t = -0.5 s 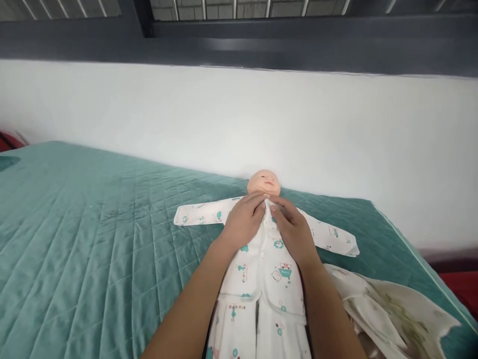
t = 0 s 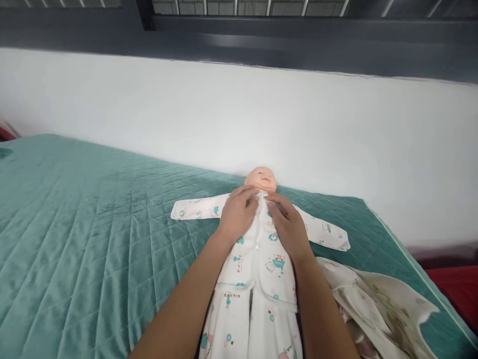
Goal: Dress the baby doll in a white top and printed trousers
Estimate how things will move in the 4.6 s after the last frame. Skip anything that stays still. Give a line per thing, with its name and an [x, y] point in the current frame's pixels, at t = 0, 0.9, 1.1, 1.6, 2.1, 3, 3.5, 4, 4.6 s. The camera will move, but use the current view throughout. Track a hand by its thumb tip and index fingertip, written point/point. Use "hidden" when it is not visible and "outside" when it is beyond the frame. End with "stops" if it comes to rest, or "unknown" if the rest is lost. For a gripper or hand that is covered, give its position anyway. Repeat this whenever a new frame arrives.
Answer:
left hand: [256, 197]/[261, 191] [262, 200]/[271, 198] [263, 200]/[273, 200] [265, 202]/[273, 211] [256, 201]/[266, 198] [257, 201]/[262, 205] [257, 202]/[262, 197] [256, 202]/[259, 192] [258, 202]/[266, 198]

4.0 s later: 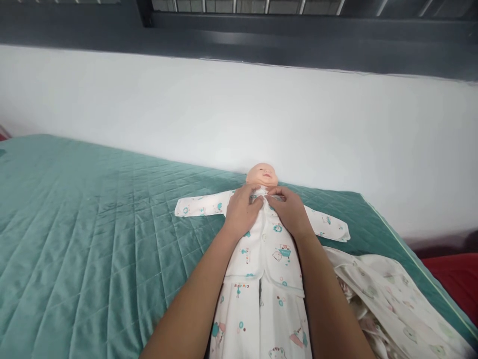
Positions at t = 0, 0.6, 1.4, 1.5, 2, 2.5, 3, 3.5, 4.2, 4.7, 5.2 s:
white printed baby top: [264, 239] [264, 239] [263, 238] [263, 238] [264, 239] [264, 239] [263, 238] [263, 239] [262, 239] [257, 236] [240, 233]
left hand: [260, 197]/[262, 187] [262, 196]/[270, 193] [266, 212]/[271, 208] [266, 212]/[270, 208] [269, 216]/[273, 217] [268, 242]/[271, 242] [266, 246]/[270, 243] [266, 246]/[271, 242] [270, 233]/[279, 233] [266, 219]/[261, 206] [236, 201]/[232, 203]
right hand: [268, 195]/[268, 195] [274, 194]/[273, 193] [277, 225]/[273, 212] [276, 226]/[271, 214] [277, 223]/[274, 218] [271, 238]/[273, 224] [268, 240]/[268, 224] [267, 238]/[274, 215] [269, 236]/[272, 221] [293, 222]/[296, 223] [298, 235]/[303, 228]

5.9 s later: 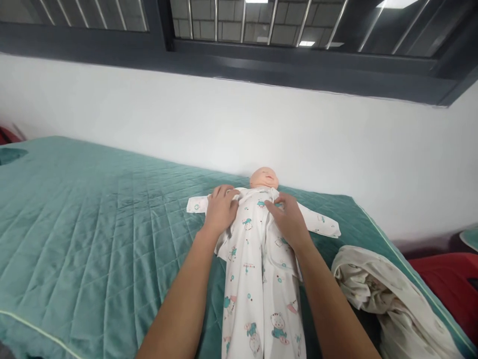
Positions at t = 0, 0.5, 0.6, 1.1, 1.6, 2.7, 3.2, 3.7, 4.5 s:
white printed baby top: [230, 227] [304, 231] [306, 231] [299, 236] [302, 242] [304, 222] [225, 232] [227, 229] [224, 232]
baby doll: [261, 231] [261, 231] [261, 231] [261, 231] [261, 231] [261, 231] [264, 228] [274, 227] [270, 229]
left hand: [233, 200]/[239, 194] [229, 198]/[235, 193] [227, 198]/[235, 193] [224, 194]/[232, 191] [226, 201]/[231, 193] [227, 206]/[226, 194] [228, 205]/[225, 195] [222, 207]/[220, 197] [226, 203]/[228, 191]
right hand: [272, 203]/[276, 206] [316, 209]/[315, 210] [316, 208]/[315, 203] [295, 215]/[287, 201] [296, 214]/[290, 200] [266, 205]/[255, 188] [231, 203]/[228, 196] [244, 197]/[239, 194] [244, 193]/[240, 187]

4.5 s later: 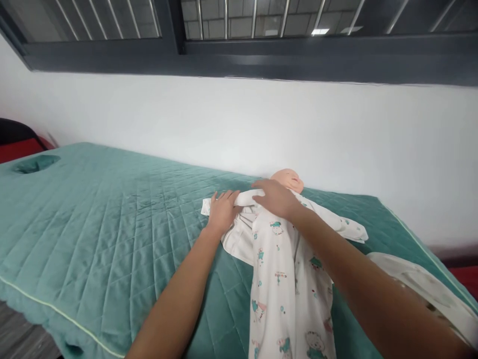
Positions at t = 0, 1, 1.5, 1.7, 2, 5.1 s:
white printed baby top: [239, 234] [338, 243] [338, 246] [337, 245] [336, 240] [324, 231]
white printed baby trousers: [290, 281] [290, 281] [290, 281] [290, 281] [290, 281] [269, 277]
baby doll: [287, 231] [283, 228] [272, 225] [271, 224] [268, 221] [269, 227]
left hand: [239, 204]/[242, 192] [289, 203]/[292, 198] [316, 221]/[313, 216] [315, 215]/[312, 212] [309, 214]/[311, 212] [268, 205]/[266, 193]
right hand: [258, 195]/[254, 189] [326, 210]/[319, 205] [322, 213]/[322, 211] [325, 212]/[324, 212] [330, 213]/[328, 213] unknown

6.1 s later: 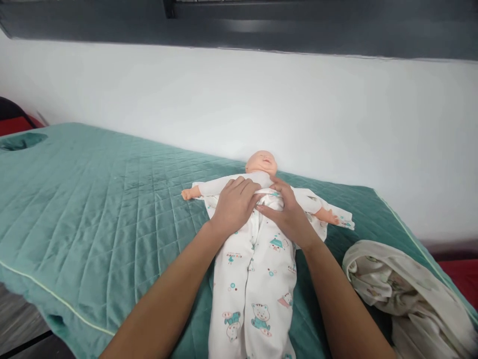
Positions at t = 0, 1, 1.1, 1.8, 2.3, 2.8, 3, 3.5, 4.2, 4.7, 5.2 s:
white printed baby trousers: [252, 264] [252, 282] [252, 282] [254, 272] [251, 268] [251, 277] [249, 283] [249, 288] [245, 310] [244, 318] [242, 319]
left hand: [262, 192]/[259, 193] [225, 216]/[223, 229] [227, 224]/[228, 224] [238, 218]/[235, 208] [235, 218]/[232, 220] [237, 238]/[232, 225] [238, 236]/[232, 231] [231, 274]/[225, 264] [230, 292]/[226, 283] outside/[237, 306] outside/[238, 287]
right hand: [259, 206]/[268, 191] [280, 223]/[296, 237] [281, 228]/[296, 240] [278, 228]/[295, 244] [273, 228]/[285, 232] [275, 243]/[290, 257] [269, 267]/[287, 284] [272, 255]/[280, 261] [262, 295]/[271, 294] [260, 350]/[262, 328] outside/[254, 322]

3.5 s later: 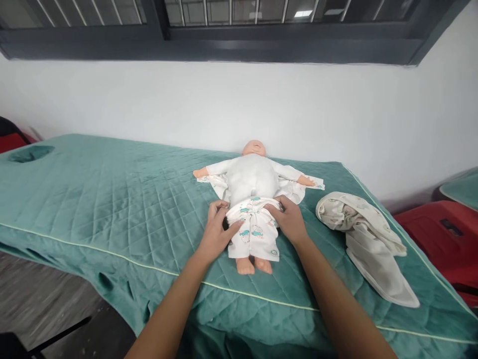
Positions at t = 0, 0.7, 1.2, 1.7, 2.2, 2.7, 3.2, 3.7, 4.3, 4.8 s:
white printed baby trousers: [253, 227] [252, 237] [252, 239] [251, 240] [248, 265] [233, 344] hidden hidden hidden hidden
left hand: [240, 219]/[234, 216] [241, 227]/[237, 227] [249, 284]/[246, 229] [243, 269]/[246, 223] [235, 272]/[242, 242] outside/[244, 307] unknown
right hand: [266, 204]/[272, 209] [262, 224]/[268, 226] [263, 249]/[264, 245] [254, 273]/[258, 239] [258, 273]/[271, 270] [274, 294]/[268, 284] unknown

